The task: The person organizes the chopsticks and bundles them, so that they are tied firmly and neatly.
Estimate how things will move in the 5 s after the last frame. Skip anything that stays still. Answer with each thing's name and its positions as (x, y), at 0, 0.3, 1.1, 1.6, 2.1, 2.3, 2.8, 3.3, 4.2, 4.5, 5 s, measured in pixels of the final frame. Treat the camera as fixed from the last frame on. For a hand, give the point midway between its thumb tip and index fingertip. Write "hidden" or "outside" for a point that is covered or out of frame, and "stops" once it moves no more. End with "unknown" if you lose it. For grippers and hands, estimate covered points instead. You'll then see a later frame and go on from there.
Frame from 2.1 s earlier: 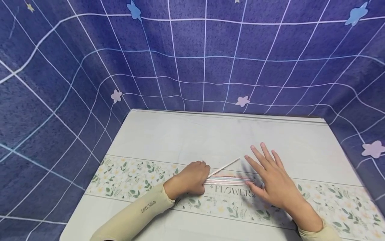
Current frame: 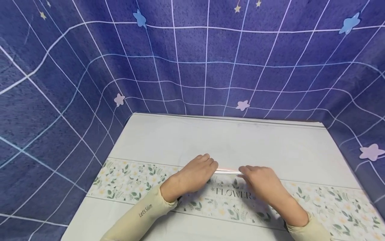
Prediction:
bundle of pastel chopsticks: (224, 171) (224, 173) (226, 175) (226, 172) (224, 172) (224, 172) (224, 172) (223, 173) (217, 173) (217, 174) (216, 170)
blue rubber band: hidden hidden hidden (266, 191) (266, 191) (266, 191) (266, 191) (266, 191) (266, 191) (265, 190) (246, 170)
left hand: (209, 170) (210, 172) (216, 179) (218, 175) (221, 176) (222, 176) (223, 176) (220, 177) (211, 178) (210, 179) (210, 174)
right hand: (237, 174) (234, 177) (239, 179) (252, 158) (238, 165) (235, 172) (235, 175) (250, 155) (263, 182) (263, 179) (258, 167)

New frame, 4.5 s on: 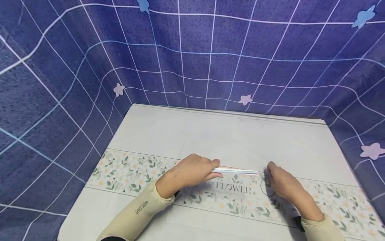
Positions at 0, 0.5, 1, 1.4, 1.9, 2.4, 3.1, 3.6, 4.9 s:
bundle of pastel chopsticks: (219, 169) (218, 165) (217, 154) (215, 146) (215, 145) (215, 144) (215, 146) (214, 144) (212, 149)
blue rubber band: (268, 186) (253, 167) (247, 160) (243, 154) (246, 155) (250, 149) (244, 153) (248, 155) (250, 153)
left hand: (212, 174) (213, 169) (212, 158) (213, 151) (212, 150) (213, 150) (212, 150) (210, 148) (210, 151)
right hand: (264, 175) (262, 163) (250, 169) (238, 163) (236, 177) (246, 159) (236, 173) (245, 161) (242, 163)

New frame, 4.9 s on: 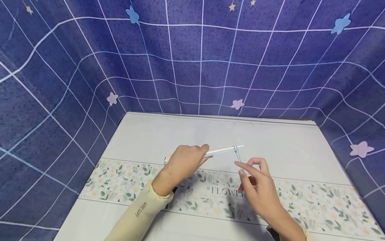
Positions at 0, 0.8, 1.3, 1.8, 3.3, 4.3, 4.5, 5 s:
bundle of pastel chopsticks: (205, 153) (203, 153) (201, 153) (205, 160) (202, 157) (208, 161) (207, 159) (203, 152)
blue rubber band: (238, 155) (233, 158) (234, 159) (241, 163) (236, 158) (239, 162) (239, 158) (234, 154)
left hand: (202, 156) (201, 156) (199, 157) (202, 164) (199, 162) (204, 164) (204, 162) (199, 156)
right hand: (234, 167) (229, 181) (232, 171) (240, 163) (236, 170) (231, 176) stops

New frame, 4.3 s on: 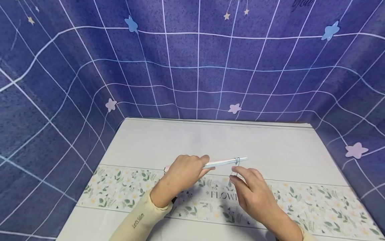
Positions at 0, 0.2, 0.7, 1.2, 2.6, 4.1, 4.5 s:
bundle of pastel chopsticks: (206, 165) (205, 162) (202, 156) (208, 168) (206, 157) (211, 170) (208, 168)
blue rubber band: (237, 164) (236, 160) (232, 157) (241, 172) (236, 156) (235, 172) (235, 170)
left hand: (203, 167) (202, 165) (198, 159) (202, 169) (201, 159) (206, 172) (203, 171)
right hand: (229, 179) (229, 179) (229, 177) (240, 166) (235, 159) (226, 173) (234, 173)

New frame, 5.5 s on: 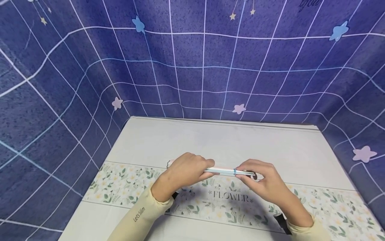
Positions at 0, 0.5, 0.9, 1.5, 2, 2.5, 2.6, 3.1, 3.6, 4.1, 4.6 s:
bundle of pastel chopsticks: (212, 169) (210, 172) (214, 176) (212, 173) (211, 177) (215, 179) (215, 179) (221, 173) stops
blue rubber band: (235, 172) (233, 175) (232, 180) (231, 175) (230, 179) (233, 177) (234, 177) stops
left hand: (207, 173) (207, 176) (211, 181) (209, 179) (208, 182) (214, 186) (212, 185) (201, 175) stops
right hand: (232, 175) (226, 176) (220, 178) (229, 179) (224, 180) (220, 179) (221, 178) (235, 177) (226, 176) (227, 176) (230, 177)

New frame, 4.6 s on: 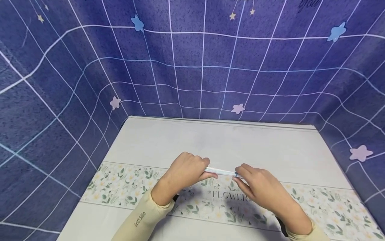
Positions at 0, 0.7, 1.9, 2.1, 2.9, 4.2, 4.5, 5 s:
bundle of pastel chopsticks: (224, 172) (227, 173) (232, 176) (231, 177) (227, 177) (230, 168) (229, 165) (228, 164)
blue rubber band: (236, 175) (240, 175) hidden hidden (232, 177) (229, 168) stops
left hand: (204, 175) (208, 175) (214, 176) (213, 177) (208, 179) (199, 143) (195, 141) (194, 139)
right hand: (230, 177) (233, 176) (219, 173) (219, 175) (224, 176) (242, 163) (241, 159) (232, 171)

